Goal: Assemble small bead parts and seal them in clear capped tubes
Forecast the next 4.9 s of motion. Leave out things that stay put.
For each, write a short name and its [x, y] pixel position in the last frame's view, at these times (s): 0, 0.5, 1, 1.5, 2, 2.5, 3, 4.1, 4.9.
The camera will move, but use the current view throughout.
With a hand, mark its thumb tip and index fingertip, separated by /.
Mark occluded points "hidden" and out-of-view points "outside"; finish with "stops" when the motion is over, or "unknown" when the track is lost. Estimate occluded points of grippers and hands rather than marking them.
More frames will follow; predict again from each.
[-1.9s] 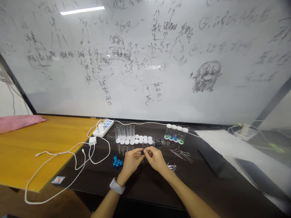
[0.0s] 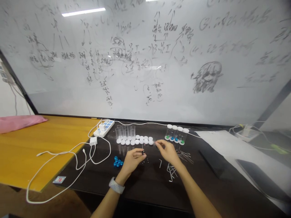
small silver hex key: [161, 163] [160, 164] [159, 164] [150, 154] [151, 151] [150, 151] [148, 152] stops
right hand: [156, 144]/[155, 145] [161, 162]/[161, 164] [161, 161]/[161, 164] [151, 153]/[148, 153] [149, 150]/[147, 150] [148, 150]/[146, 151] [145, 151]/[147, 153] [149, 153]/[147, 155] [149, 153]/[147, 155]

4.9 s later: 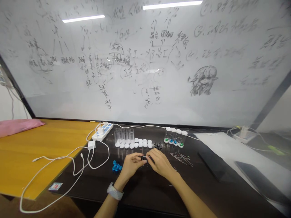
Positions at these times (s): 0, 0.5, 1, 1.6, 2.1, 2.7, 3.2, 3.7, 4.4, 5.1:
right hand: [148, 156]/[147, 159] [147, 157]/[146, 159] [147, 157]/[146, 158] [147, 157]/[146, 158] [146, 157]/[145, 159] [147, 158]/[146, 159] [146, 157]/[145, 158] [148, 154]/[144, 149] [149, 151]/[147, 160] [149, 153]/[149, 162]

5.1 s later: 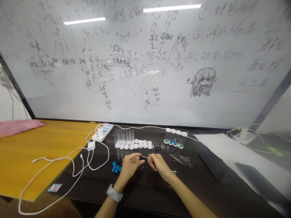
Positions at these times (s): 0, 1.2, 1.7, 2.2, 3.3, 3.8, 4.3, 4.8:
small silver hex key: [145, 157] [160, 158] [161, 164] [161, 164] hidden hidden hidden hidden
small black bead part: hidden hidden hidden [154, 148] [144, 155] stops
right hand: [149, 155]/[149, 163] [162, 156]/[165, 164] [158, 150]/[158, 148] [156, 149]/[156, 149] [145, 156]/[142, 154] [144, 157]/[145, 155] [144, 157]/[145, 155] [144, 156]/[143, 157]

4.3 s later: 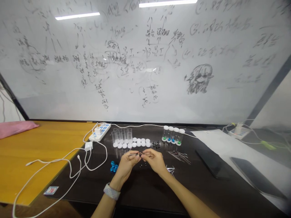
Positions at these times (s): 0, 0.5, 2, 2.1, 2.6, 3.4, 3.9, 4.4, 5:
right hand: [142, 156]/[143, 154] [142, 155]/[141, 155] [144, 155]/[145, 161] [144, 156]/[144, 159] [145, 155]/[145, 161] [145, 158]/[144, 157] stops

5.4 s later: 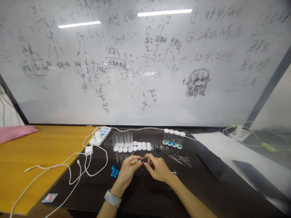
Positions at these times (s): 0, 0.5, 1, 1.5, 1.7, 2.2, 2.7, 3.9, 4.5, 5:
left hand: [143, 162]/[141, 158] [143, 162]/[141, 158] [143, 162]/[141, 157] [143, 162]/[141, 158] [143, 162]/[141, 158] [143, 162]/[141, 157] [143, 162]/[142, 158] [143, 163]/[142, 157] [143, 163]/[142, 158] [146, 163]/[146, 162]

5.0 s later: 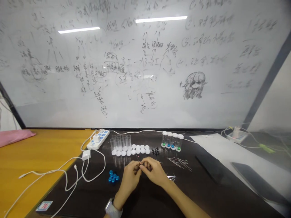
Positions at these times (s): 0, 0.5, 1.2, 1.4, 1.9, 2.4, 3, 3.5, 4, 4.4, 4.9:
black bead part with thin metal rod: [140, 163] [146, 162] [145, 155] [145, 155] [141, 158] [139, 161] [137, 163] hidden hidden hidden hidden
small silver hex key: hidden hidden hidden hidden hidden hidden hidden hidden [159, 164] [156, 161] [143, 164]
clear plastic tube: [129, 143] [129, 143] [134, 157] [138, 160] [138, 160] [138, 162] [139, 162] [139, 163] [140, 162] [140, 162] [141, 165]
left hand: [144, 167]/[144, 165] [132, 148]/[130, 141] [138, 158]/[136, 153] [141, 164]/[139, 158] [138, 163]/[137, 156] [139, 166]/[138, 158] [139, 165]/[138, 158] [139, 166]/[140, 158] [138, 166]/[138, 161] [138, 166]/[139, 161] [141, 169]/[141, 162]
right hand: [141, 165]/[142, 165] [147, 157]/[146, 159] [150, 154]/[150, 154] [151, 154]/[151, 154] [149, 157]/[145, 155] [147, 161]/[145, 160] [144, 166]/[140, 163] [145, 168]/[141, 159] [162, 163]/[161, 163] [159, 159]/[157, 161] [146, 160]/[147, 162]

